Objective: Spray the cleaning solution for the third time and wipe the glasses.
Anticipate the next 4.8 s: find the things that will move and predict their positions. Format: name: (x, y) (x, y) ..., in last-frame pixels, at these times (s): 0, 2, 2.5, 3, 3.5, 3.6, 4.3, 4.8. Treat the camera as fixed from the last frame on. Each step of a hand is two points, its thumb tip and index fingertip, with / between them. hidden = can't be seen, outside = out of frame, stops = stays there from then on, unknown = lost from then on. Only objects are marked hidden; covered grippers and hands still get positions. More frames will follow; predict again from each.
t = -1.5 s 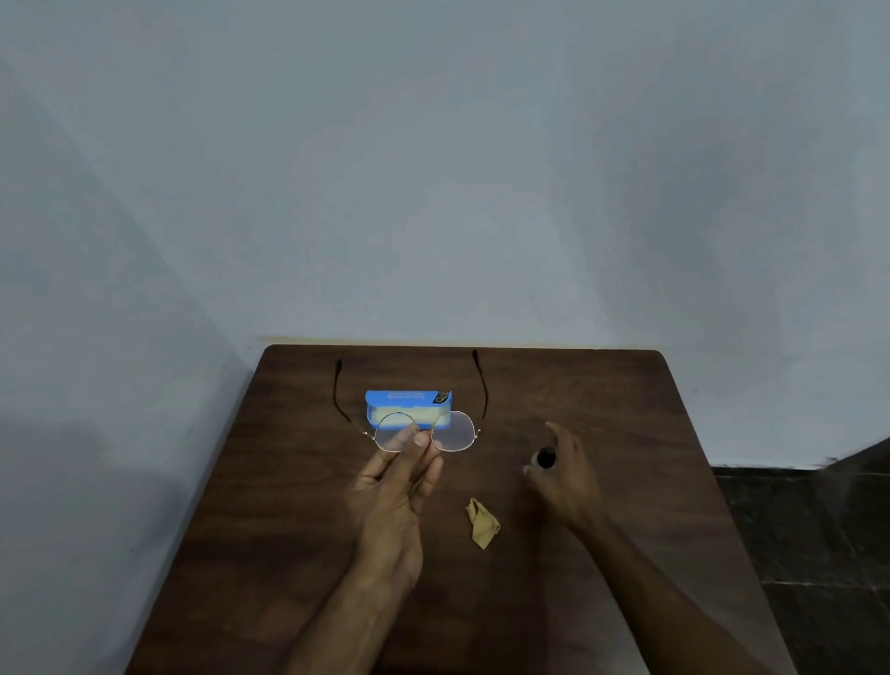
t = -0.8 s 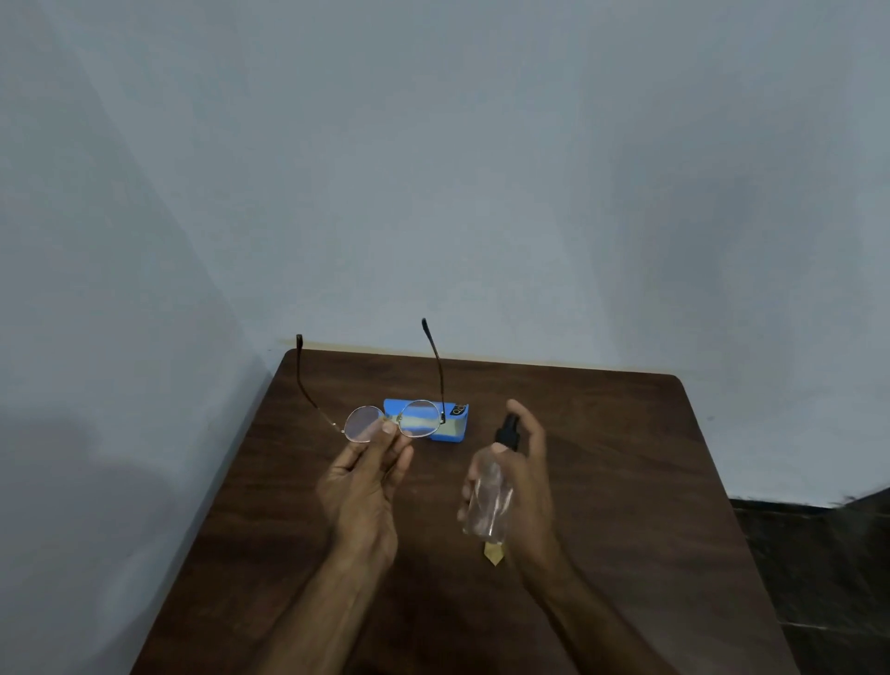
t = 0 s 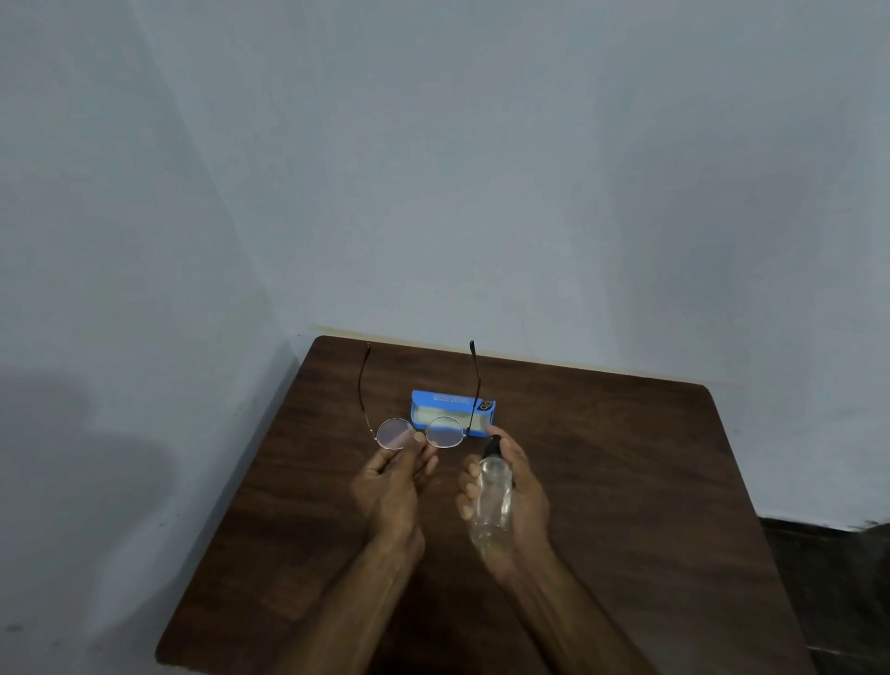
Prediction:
thin metal-framed eyeglasses: (420, 431) hidden hidden (400, 418) (415, 418) (419, 420) (436, 430) (437, 436)
clear spray bottle with black nozzle: (491, 495) (403, 490) (400, 452) (411, 461) (565, 500) (567, 501) (562, 498) (553, 501)
right hand: (495, 444)/(480, 427) (400, 425)/(397, 430) (417, 391)/(412, 382) (423, 386)/(424, 372) (575, 473)/(582, 458) (571, 479)/(577, 464) (551, 492)/(590, 462) (527, 533)/(525, 533)

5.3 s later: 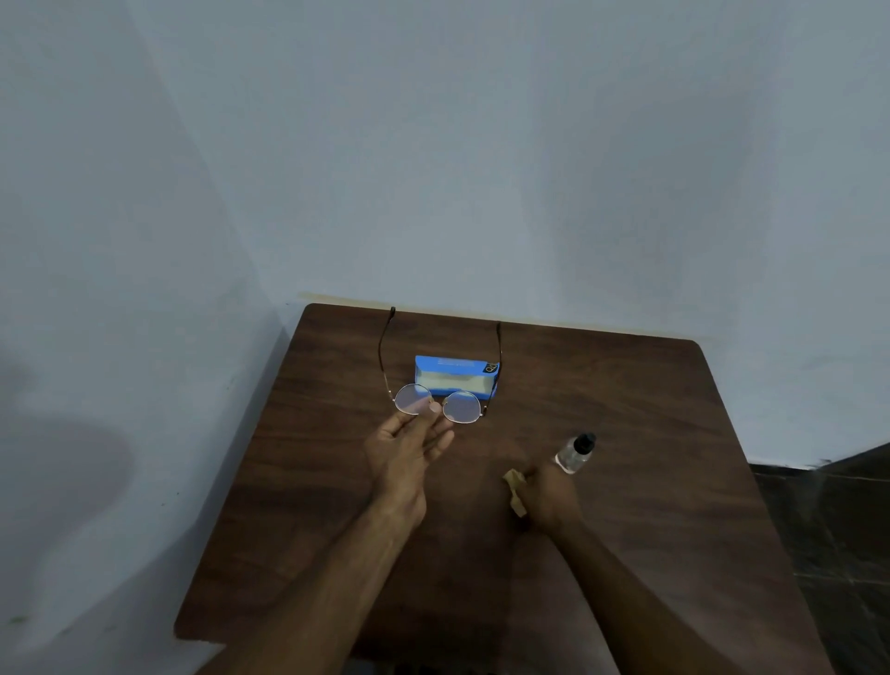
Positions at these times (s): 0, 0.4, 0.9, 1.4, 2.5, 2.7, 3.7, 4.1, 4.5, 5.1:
thin metal-framed eyeglasses: (438, 401) (440, 407) (441, 404) (450, 403) (448, 388) (449, 391) (448, 389) (443, 384) (452, 386) (444, 389)
small yellow cleaning cloth: (516, 491) (503, 420) (496, 423) (522, 390) (495, 399) (504, 388) (520, 347) (493, 395) (504, 365) (508, 328)
left hand: (437, 409)/(432, 400) (440, 413)/(436, 404) (441, 412)/(435, 402) (451, 410)/(444, 399) (449, 394)/(443, 388) (450, 397)/(444, 389) (447, 396)/(438, 381) (443, 391)/(438, 382) (450, 394)/(443, 384) (443, 397)/(436, 386)
right hand: (512, 473)/(521, 498) (508, 423)/(517, 411) (486, 430)/(505, 415) (514, 392)/(543, 378) (498, 398)/(506, 388) (504, 386)/(541, 361) (522, 335)/(576, 294) (489, 388)/(546, 351) (510, 354)/(586, 312) (506, 314)/(580, 267)

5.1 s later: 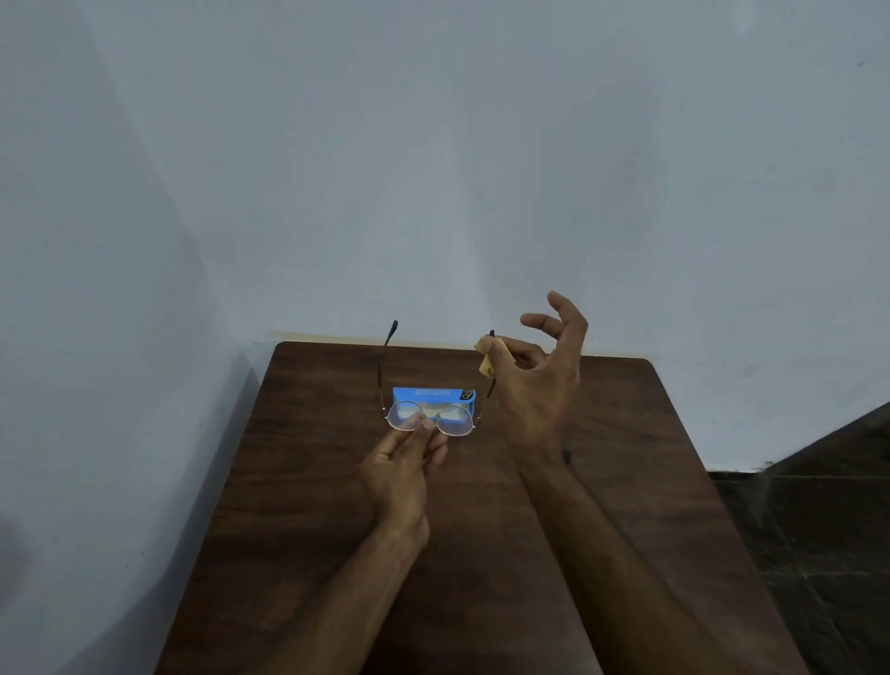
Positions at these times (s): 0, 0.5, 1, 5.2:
thin metal-framed eyeglasses: (430, 416) (430, 421) (423, 415) (455, 421)
small yellow cleaning cloth: (491, 353) (484, 370) (466, 421) (418, 370)
left hand: (429, 424)/(422, 414) (430, 430)/(436, 429) (423, 424)/(426, 423) (454, 448)/(463, 456)
right hand: (488, 342)/(551, 297) (487, 355)/(546, 314) (471, 408)/(519, 376) (425, 375)/(484, 311)

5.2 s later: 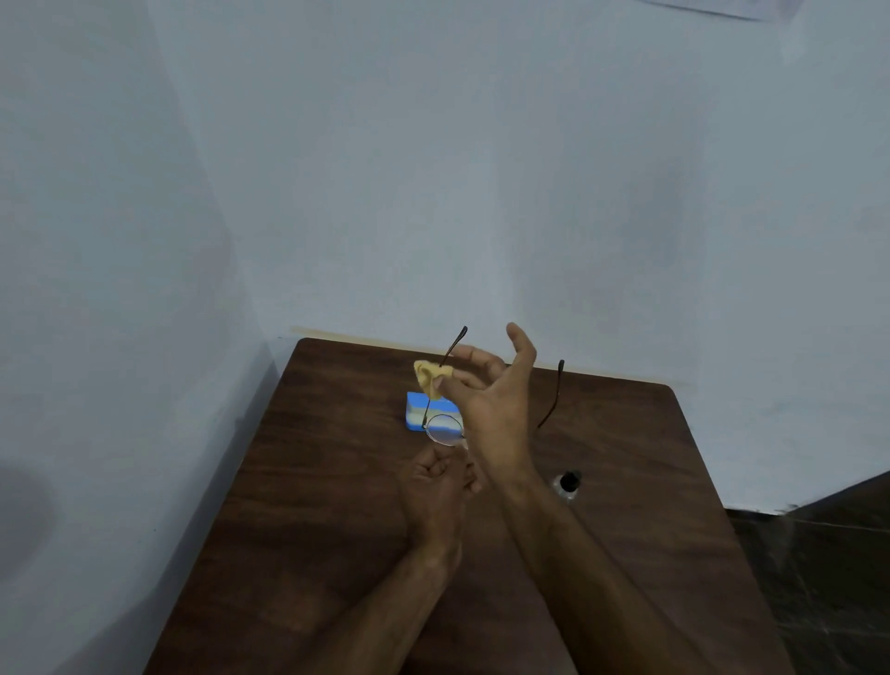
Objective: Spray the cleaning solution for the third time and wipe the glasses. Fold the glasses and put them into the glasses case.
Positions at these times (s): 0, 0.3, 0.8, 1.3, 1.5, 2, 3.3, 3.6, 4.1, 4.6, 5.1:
thin metal-framed eyeglasses: (466, 431) (466, 437) (434, 427) (437, 438) (442, 432) (461, 434) (462, 427) (444, 425) (446, 422) (440, 415) (445, 427)
small yellow cleaning cloth: (432, 377) (458, 342) (522, 453) (492, 546) stops
left hand: (463, 458)/(470, 467) (460, 449)/(468, 453) (434, 434)/(438, 435) (435, 446)/(440, 447) (441, 443)/(444, 442) (458, 442)/(462, 442) (460, 434)/(466, 441) (446, 431)/(452, 433) (450, 428)/(454, 424) (445, 421)/(451, 425) (445, 429)/(449, 436)
right hand: (439, 383)/(503, 324) (464, 343)/(531, 307) (528, 465)/(565, 424) (504, 565)/(494, 542) (504, 524)/(510, 501) (512, 425)/(511, 409) (495, 370)/(446, 333) (505, 411)/(485, 383) (510, 448)/(496, 417) (491, 432)/(489, 403) (484, 443)/(487, 423)

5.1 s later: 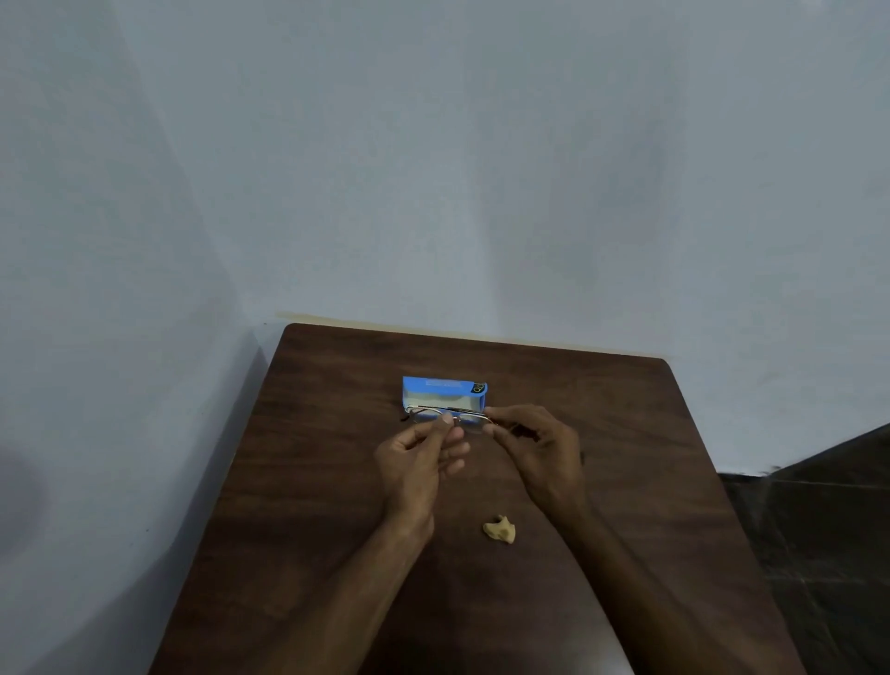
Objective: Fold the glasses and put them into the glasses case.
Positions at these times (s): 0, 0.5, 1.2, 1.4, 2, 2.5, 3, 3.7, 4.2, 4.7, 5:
thin metal-framed eyeglasses: (449, 416) (461, 412) (451, 412) (452, 406) (453, 394) (452, 409) stops
small yellow cleaning cloth: (499, 529) (499, 529) (499, 529) (499, 529) (499, 529) (499, 529) (499, 529) (499, 529) (501, 512) (506, 460) (509, 451)
left hand: (448, 417)/(452, 425) (397, 404)/(401, 391) (407, 398)/(411, 389) (408, 397)/(412, 382) (418, 401)/(421, 364) (421, 401)/(419, 364) (423, 407)/(421, 371) (421, 420)/(413, 382) (454, 486)/(457, 466) (497, 471)/(498, 456) (489, 456)/(493, 444)
right hand: (489, 430)/(491, 409) (489, 415)/(488, 406) (478, 411)/(475, 405) (477, 406)/(474, 400) (476, 392)/(473, 389) (478, 402)/(476, 404) (481, 429)/(482, 404) (512, 468)/(513, 470) (510, 502)/(510, 495) (522, 465)/(525, 457) (529, 460)/(533, 455)

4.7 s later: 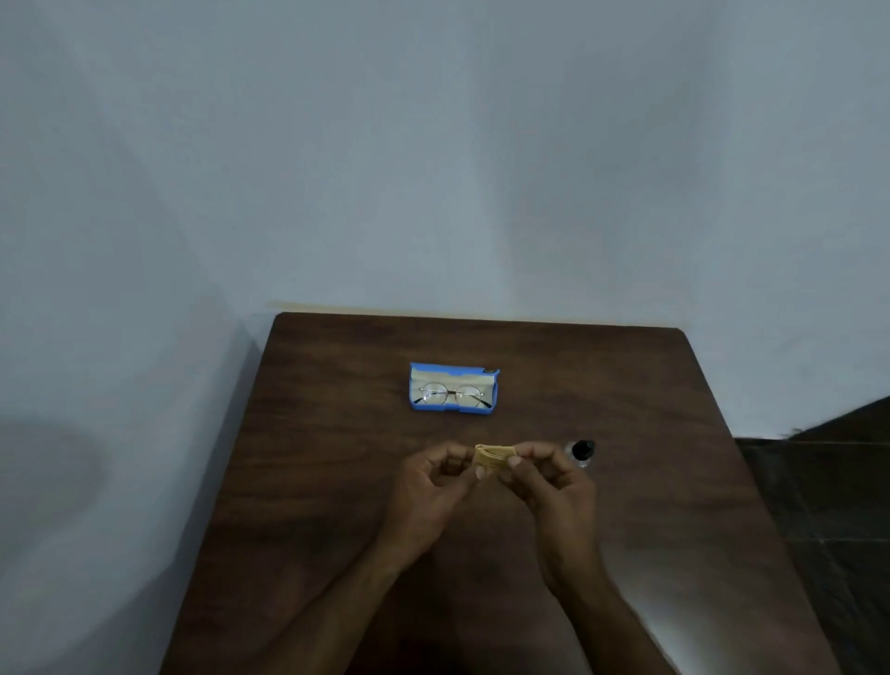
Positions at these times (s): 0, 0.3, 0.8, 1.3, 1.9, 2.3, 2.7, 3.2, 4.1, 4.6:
small yellow cleaning cloth: (492, 457) (494, 448) (494, 467) (484, 450) (475, 454) (475, 445) (456, 435) (441, 395) stops
left hand: (482, 470)/(483, 454) (471, 457)/(474, 444) (473, 476)/(478, 456) (462, 445)/(468, 436) (454, 442)/(465, 435) (453, 443)/(460, 434) (442, 436)/(439, 411) (429, 395)/(426, 386) stops
right hand: (509, 464)/(512, 455) (516, 459)/(520, 454) (512, 453)/(511, 452) (498, 467)/(498, 449) (497, 457)/(484, 444) (492, 440)/(484, 436) (467, 442)/(467, 421) (454, 395)/(452, 386) stops

